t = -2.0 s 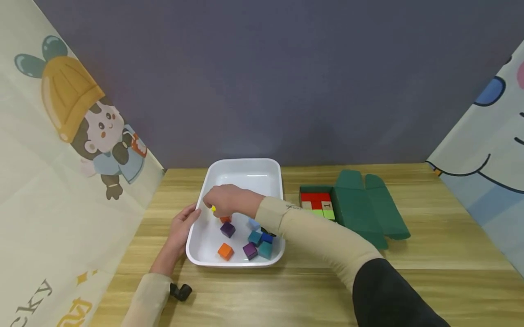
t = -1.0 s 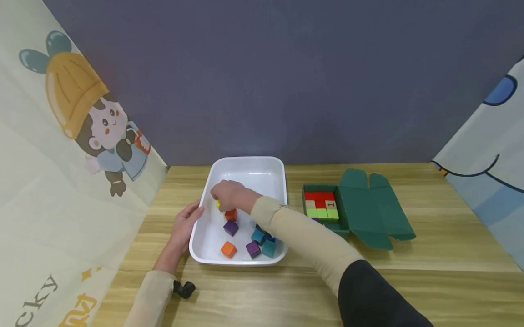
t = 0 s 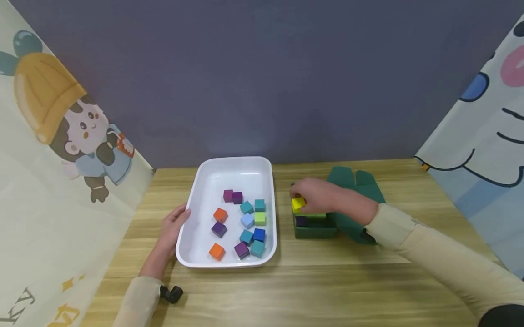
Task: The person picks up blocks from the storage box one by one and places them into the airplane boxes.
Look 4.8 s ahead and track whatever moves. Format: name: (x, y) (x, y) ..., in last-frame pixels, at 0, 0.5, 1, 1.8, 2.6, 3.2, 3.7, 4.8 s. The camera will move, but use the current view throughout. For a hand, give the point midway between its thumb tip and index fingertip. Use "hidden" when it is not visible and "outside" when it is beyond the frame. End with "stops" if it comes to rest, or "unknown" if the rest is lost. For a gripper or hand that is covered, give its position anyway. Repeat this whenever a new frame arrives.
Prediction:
yellow cube block: (298, 204) (309, 215) (311, 216) (311, 218) stops
right hand: (297, 208) (311, 218) (313, 220) (315, 221) (314, 224) (289, 214) (246, 220) (255, 217)

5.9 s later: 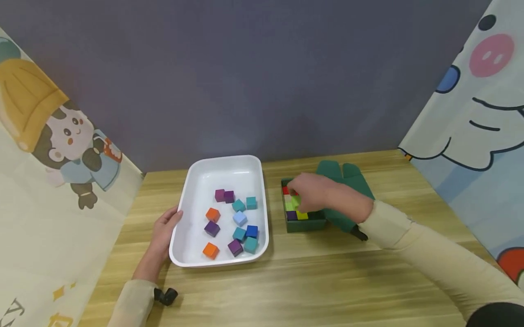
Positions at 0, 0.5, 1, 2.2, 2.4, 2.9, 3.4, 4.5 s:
lime green cube block: (296, 202) (315, 209) (314, 212) (310, 213) (311, 214) (311, 213) (312, 213) (315, 214)
right hand: (300, 205) (320, 212) (318, 215) (319, 209) (319, 208) (321, 208) (322, 211) (317, 215)

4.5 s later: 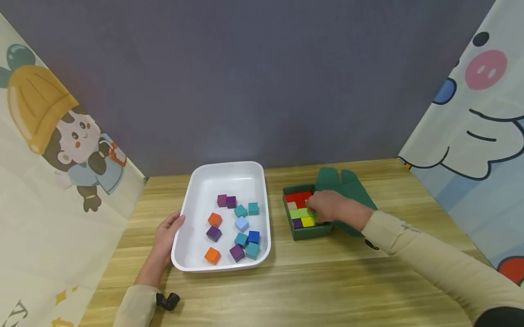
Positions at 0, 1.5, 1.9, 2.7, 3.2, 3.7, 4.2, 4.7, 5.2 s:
teal cube block: (241, 211) (238, 212) (236, 213) (281, 184) (292, 192) stops
right hand: (319, 222) (239, 212) (238, 214) (282, 187) (292, 193) (290, 197) (290, 197) (279, 195) (250, 206)

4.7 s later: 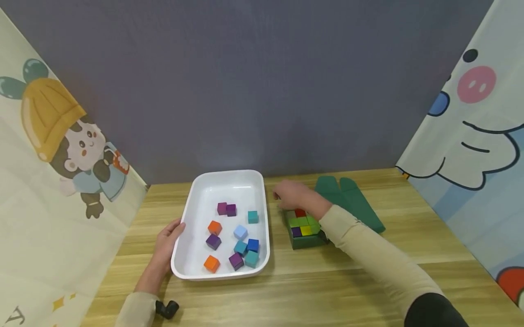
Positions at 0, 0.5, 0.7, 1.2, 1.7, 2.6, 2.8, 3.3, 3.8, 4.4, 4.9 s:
teal cube block: (253, 216) (253, 216) (253, 216) (252, 218) (270, 203) (300, 198) stops
right hand: (278, 204) (250, 214) (251, 213) (248, 215) (270, 206) (301, 200) (299, 200) (297, 202) (298, 202) (269, 224) (249, 264)

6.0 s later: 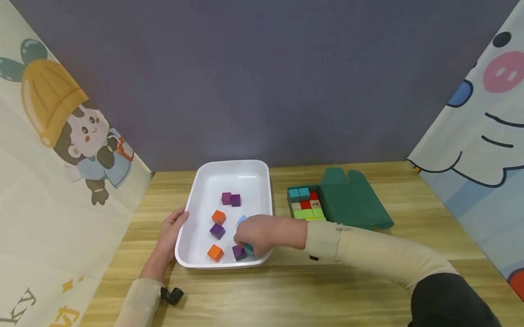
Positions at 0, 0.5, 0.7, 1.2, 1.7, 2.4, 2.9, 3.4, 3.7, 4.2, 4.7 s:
teal cube block: (250, 249) (270, 224) (282, 213) (308, 192) (314, 188) stops
right hand: (253, 253) (271, 229) (286, 218) (306, 197) (315, 190) (313, 193) (313, 195) (294, 199) (259, 207) (217, 220) (215, 219)

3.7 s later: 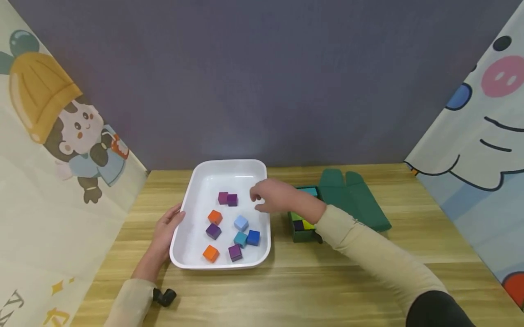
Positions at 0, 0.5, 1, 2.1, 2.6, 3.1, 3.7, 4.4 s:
orange cube block: (215, 217) (215, 217) (211, 219) (257, 204) (299, 199) (295, 202) stops
right hand: (256, 208) (213, 220) (211, 219) (255, 207) (298, 203) (295, 207) (295, 208) (286, 209)

